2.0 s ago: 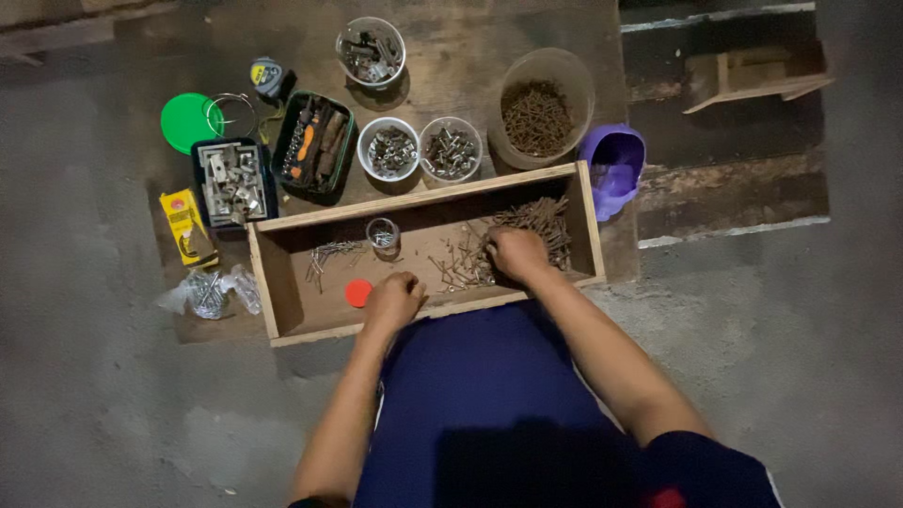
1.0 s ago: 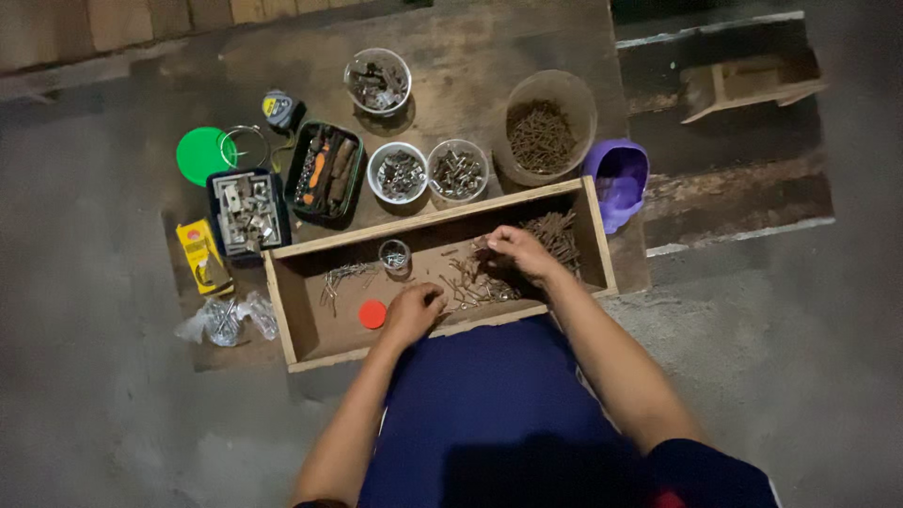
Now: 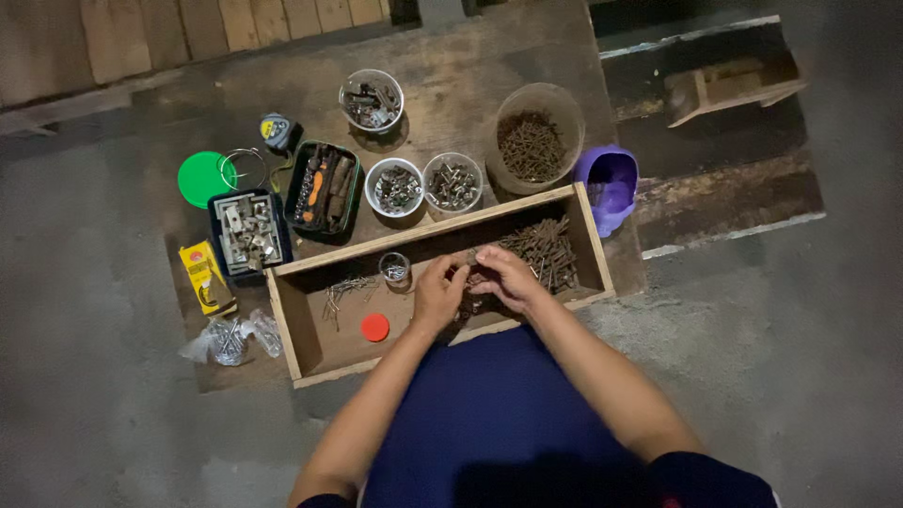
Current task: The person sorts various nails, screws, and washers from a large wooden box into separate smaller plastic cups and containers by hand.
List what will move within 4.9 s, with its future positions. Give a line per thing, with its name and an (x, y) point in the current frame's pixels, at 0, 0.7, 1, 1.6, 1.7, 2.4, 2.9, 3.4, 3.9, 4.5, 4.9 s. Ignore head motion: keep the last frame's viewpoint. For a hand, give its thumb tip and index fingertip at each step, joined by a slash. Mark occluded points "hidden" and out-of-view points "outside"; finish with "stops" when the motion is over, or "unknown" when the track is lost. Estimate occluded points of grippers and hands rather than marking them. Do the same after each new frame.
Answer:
small dark magnet: (476, 255) (493, 245) (498, 242) (504, 240) (504, 239) (530, 219) (542, 219) (546, 214) (544, 217) (536, 229) (539, 230)
bunch of rusty nails: (467, 267) (487, 260) (493, 261) (493, 260) (494, 259) (508, 261) (509, 169) hidden hidden hidden hidden
left hand: (465, 267)/(461, 263) (381, 271)/(384, 269) (378, 278)/(376, 275) (487, 272)/(480, 260) (498, 269)/(489, 257) (491, 258)/(495, 255) (509, 170)/(507, 166) (531, 218)/(530, 212) (509, 215)/(506, 209) (494, 215)/(507, 214) (453, 232)/(453, 233)
right hand: (482, 255)/(477, 259) (502, 243)/(498, 247) (508, 237)/(505, 244) (514, 234)/(501, 239) (515, 235)/(503, 240) (541, 217)/(527, 217) (553, 219)/(538, 219) (559, 213)/(550, 214) (555, 211)/(547, 219) (547, 226)/(543, 231) (549, 227)/(545, 231)

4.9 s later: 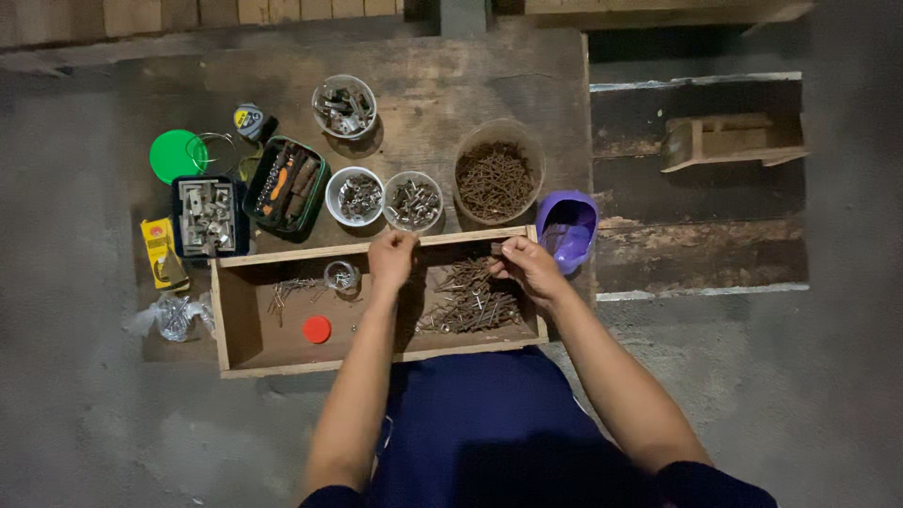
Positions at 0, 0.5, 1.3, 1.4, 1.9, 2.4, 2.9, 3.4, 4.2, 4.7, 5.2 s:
small dark magnet: (497, 248) (497, 246) (426, 295) (417, 296) (426, 289) (435, 281) (463, 266) (463, 256) (522, 204) stops
bunch of rusty nails: hidden (416, 307) (414, 311) (410, 310) (400, 315) (429, 290) (454, 279) (454, 266) (513, 213) stops
left hand: (413, 236)/(414, 237) (373, 246)/(378, 244) (370, 318)/(370, 314) (370, 319)/(370, 315) (370, 318)/(371, 315) (369, 320)/(368, 315) (427, 286)/(427, 270) (445, 244)/(460, 241) (509, 197)/(503, 176) (497, 194)/(503, 187) (525, 212)/(519, 185)
right hand: (506, 247)/(503, 250) (507, 247)/(504, 250) (423, 299)/(427, 290) (417, 300)/(423, 292) (409, 317)/(409, 311) (436, 287)/(439, 288) (472, 263)/(462, 271) (470, 259)/(457, 260) (532, 209)/(530, 214) (533, 203)/(526, 205) (536, 202)/(520, 206)

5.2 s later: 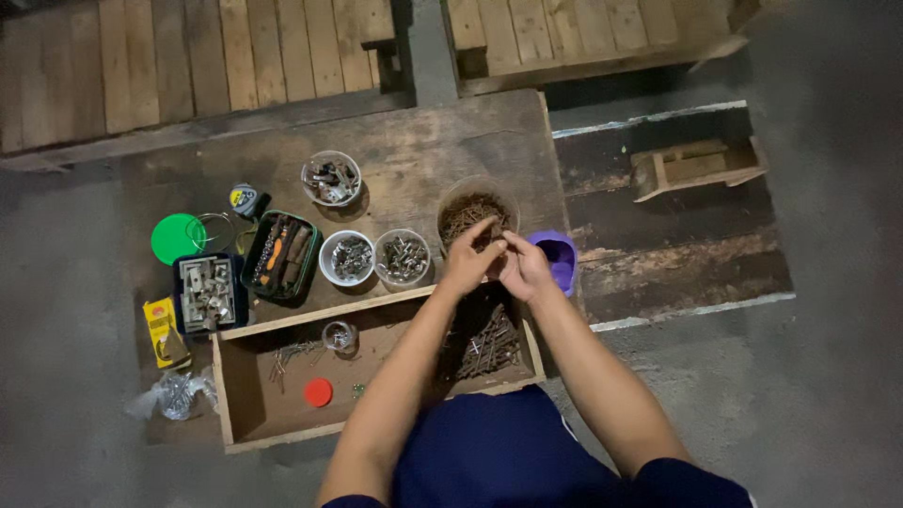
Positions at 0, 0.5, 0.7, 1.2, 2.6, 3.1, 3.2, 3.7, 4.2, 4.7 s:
small dark magnet: (498, 234) (501, 239) (510, 241) (505, 251) (406, 349) (411, 352) (406, 358) (406, 360) (406, 362) (410, 316)
bunch of rusty nails and screws: hidden hidden hidden hidden (411, 362) (413, 363) (409, 365) (426, 366) (405, 365) (406, 321)
left hand: (499, 243)/(492, 219) (487, 243)/(494, 227) (484, 245)/(486, 225) (443, 284)/(441, 269) (343, 368)/(342, 363) (341, 368)/(341, 363) (342, 367)/(343, 362) (344, 368)/(344, 361) (353, 364)/(353, 357) (361, 372)/(361, 366)
right hand: (510, 234)/(496, 239) (510, 237)/(500, 241) (519, 237)/(507, 250) (512, 243)/(505, 252) (403, 349)/(409, 344) (409, 356)/(415, 349) (404, 360)/(408, 356) (428, 364)/(433, 360) (405, 375)/(412, 365) (408, 320)/(415, 315)

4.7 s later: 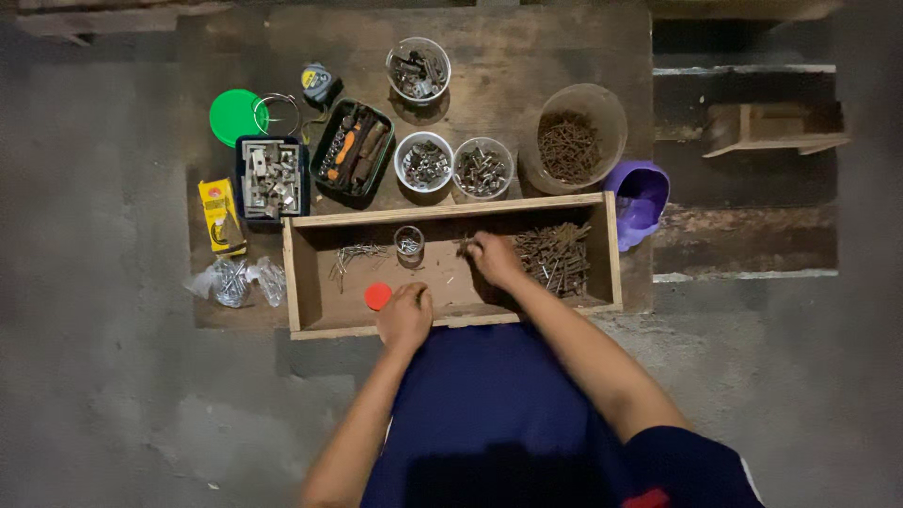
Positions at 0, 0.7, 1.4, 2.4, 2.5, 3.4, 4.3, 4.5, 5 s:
small dark magnet: (470, 244) (475, 238) (493, 243) (506, 227) (507, 225) (497, 224) (502, 218) stops
bunch of rusty nails and screws: (464, 248) (472, 252) (490, 254) (499, 234) (499, 233) (492, 235) (496, 226) stops
left hand: (425, 291)/(422, 286) (436, 297)/(433, 291) (489, 259)/(494, 232) (426, 154)/(423, 151) (428, 154)/(424, 146) (492, 230)/(487, 224) (449, 213)/(448, 212) (428, 177)/(422, 172) (428, 180)/(428, 177)
right hand: (469, 248)/(474, 244) (478, 237)/(476, 239) (501, 241)/(493, 244) (518, 221)/(503, 225) (518, 221)/(503, 224) (506, 224)/(497, 225) (512, 220)/(493, 216) stops

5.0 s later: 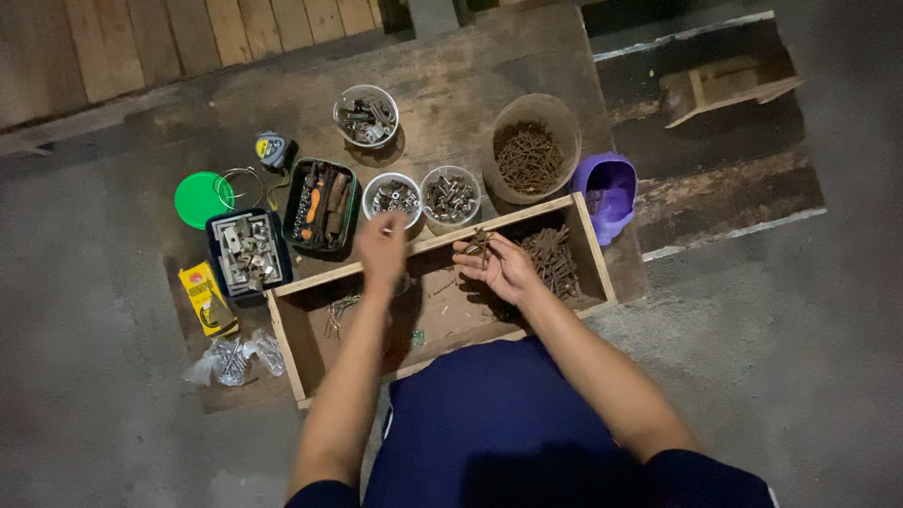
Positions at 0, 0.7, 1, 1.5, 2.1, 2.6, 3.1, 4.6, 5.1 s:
left hand: (402, 219)/(401, 216) (476, 248)/(471, 243) (472, 253)/(469, 248) (383, 274)/(380, 275) (447, 284)/(444, 273) (469, 284)/(465, 272) (393, 281)/(387, 272) (471, 266)/(470, 254) (466, 258)/(464, 256)
right hand: (492, 235)/(472, 235) (487, 240)/(486, 247) (492, 238)/(481, 237) (493, 237)/(469, 239) (495, 242)/(477, 243) stops

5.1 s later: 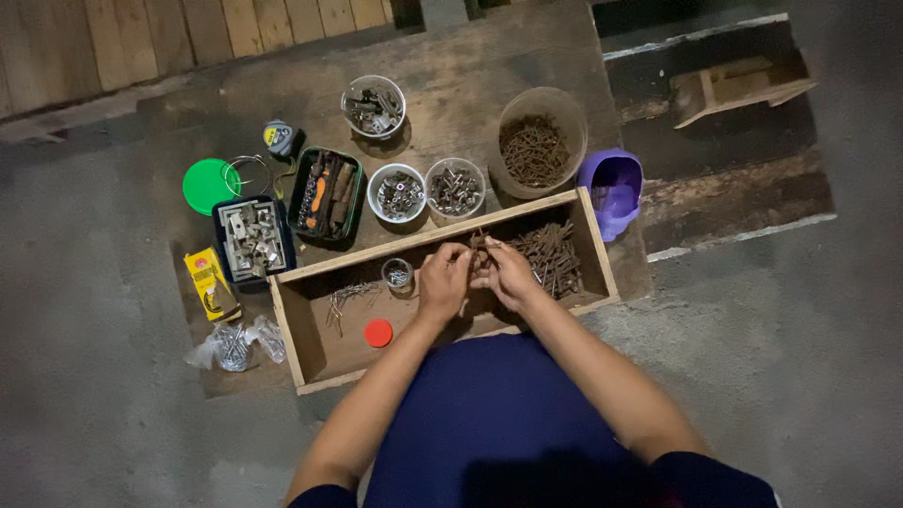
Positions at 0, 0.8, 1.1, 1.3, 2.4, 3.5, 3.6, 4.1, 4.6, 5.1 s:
small dark magnet: (483, 241) (492, 243) (488, 241) (489, 241) (531, 156) (543, 149) (549, 146) (551, 150) (555, 153) (558, 174)
bunch of rusty nails and screws: (480, 253) (489, 251) (486, 247) (486, 246) (520, 157) (530, 157) (530, 155) (538, 157) (535, 155) (529, 154)
left hand: (468, 254)/(466, 251) (389, 270)/(387, 265) (389, 275)/(383, 267) (414, 276)/(410, 263) (491, 137)/(499, 141) (516, 143)/(523, 151) (511, 140)/(518, 148) (539, 149)/(537, 145) (516, 146)/(516, 148) (490, 166)/(487, 155)
right hand: (490, 242)/(477, 244) (502, 240)/(485, 248) (498, 238)/(481, 248) (498, 237)/(480, 247) (541, 152)/(517, 157) (551, 147)/(543, 160) (557, 145)/(553, 158) (558, 148)/(553, 161) (564, 148)/(559, 165) (565, 168)/(559, 180)

